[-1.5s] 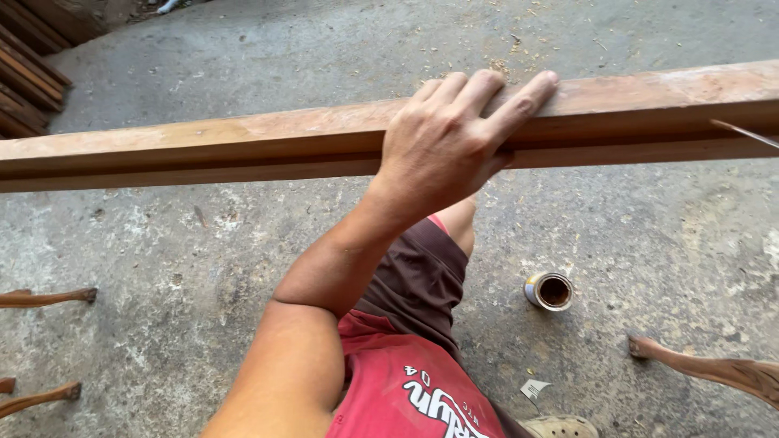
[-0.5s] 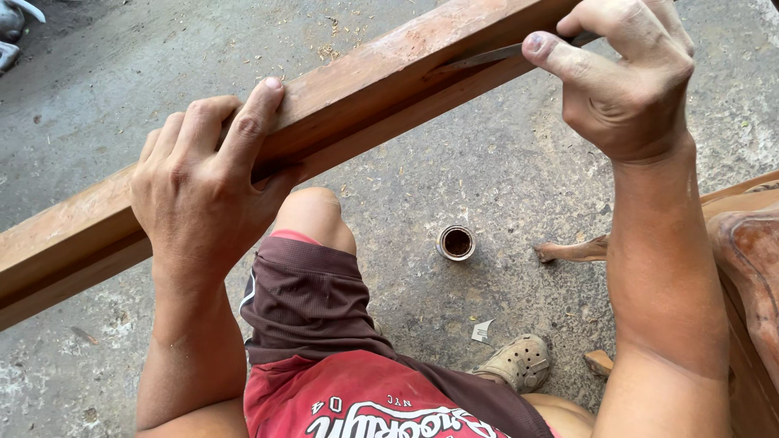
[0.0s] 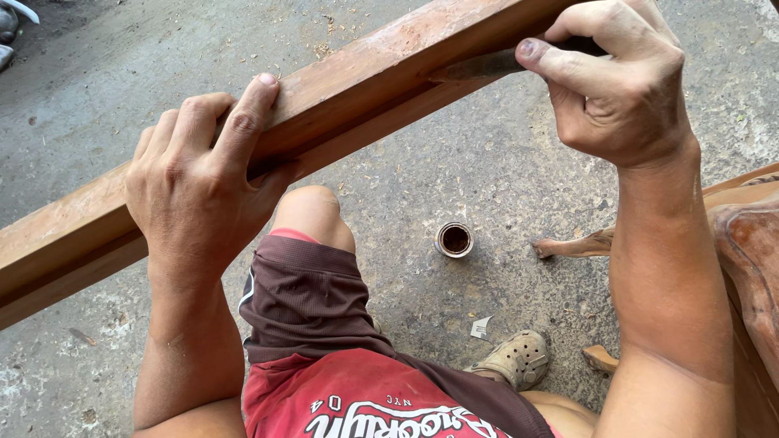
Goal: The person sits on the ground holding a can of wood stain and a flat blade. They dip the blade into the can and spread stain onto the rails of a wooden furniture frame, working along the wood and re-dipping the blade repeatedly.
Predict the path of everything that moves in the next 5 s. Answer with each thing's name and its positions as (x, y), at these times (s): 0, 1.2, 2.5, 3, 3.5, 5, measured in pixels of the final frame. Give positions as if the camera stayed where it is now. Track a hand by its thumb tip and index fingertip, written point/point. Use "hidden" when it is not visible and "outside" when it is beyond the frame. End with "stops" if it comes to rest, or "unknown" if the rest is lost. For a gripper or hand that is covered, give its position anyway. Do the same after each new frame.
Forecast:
flat metal blade: (506, 62) hidden (557, 147) hidden hidden (602, 64)
left hand: (296, 160)/(272, 76) (300, 156)/(268, 73) (297, 156)/(262, 71) (301, 155)/(264, 74) (293, 159)/(266, 77) (272, 170)/(233, 99)

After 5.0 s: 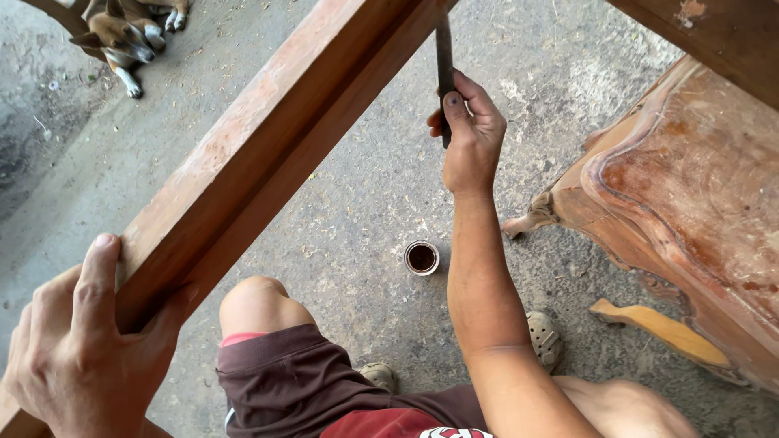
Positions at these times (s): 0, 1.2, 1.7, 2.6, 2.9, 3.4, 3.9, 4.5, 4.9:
flat metal blade: (444, 67) (429, 80) (450, 61) (444, 45) (440, 65) (426, 58) (435, 58) (440, 44) (462, 47)
left hand: (181, 289)/(105, 251) (193, 279)/(120, 227) (188, 284)/(113, 250) (187, 291)/(109, 255) (181, 295)/(107, 263) (183, 296)/(107, 259) (178, 297)/(104, 262) (177, 296)/(103, 253) (180, 293)/(104, 255)
right hand: (448, 95)/(445, 73) (425, 114)/(429, 86) (447, 90)/(450, 69) (440, 85)/(441, 61) (438, 95)/(436, 74) (418, 91)/(427, 66) (442, 82)/(438, 64) (435, 72)/(442, 44) (459, 71)/(460, 45)

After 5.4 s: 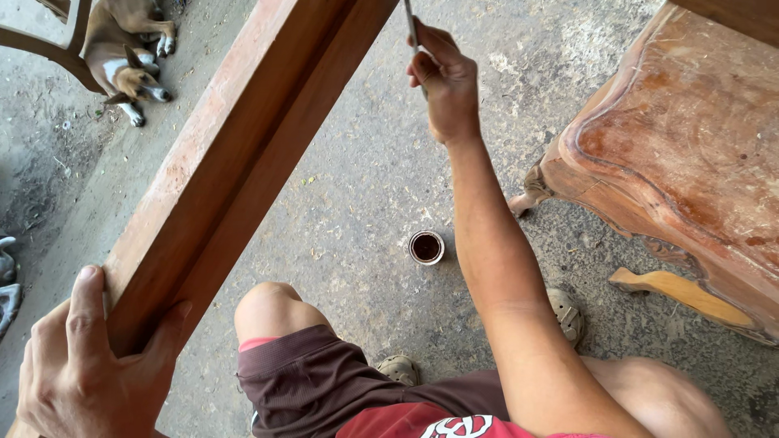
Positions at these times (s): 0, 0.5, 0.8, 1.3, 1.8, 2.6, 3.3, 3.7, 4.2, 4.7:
flat metal blade: (411, 27) (378, 47) (388, 39) (376, 49) (388, 50) (416, 43) (406, 48) (389, 60) (390, 70) (404, 84)
left hand: (176, 310)/(87, 277) (173, 310)/(89, 282) (173, 312)/(94, 288) (172, 308)/(97, 286) (171, 309)/(95, 288) (178, 304)/(98, 283) (188, 299)/(99, 275) (186, 296)/(101, 275) (184, 307)/(101, 285) (184, 310)/(101, 288)
right hand: (414, 62)/(408, 36) (382, 87)/(387, 55) (396, 82)/(397, 55) (389, 87)/(382, 65) (401, 77)/(393, 54) (417, 73)/(409, 49) (426, 88)/(418, 68) (409, 99)/(402, 76) (418, 106)/(406, 82) (422, 94)/(413, 80)

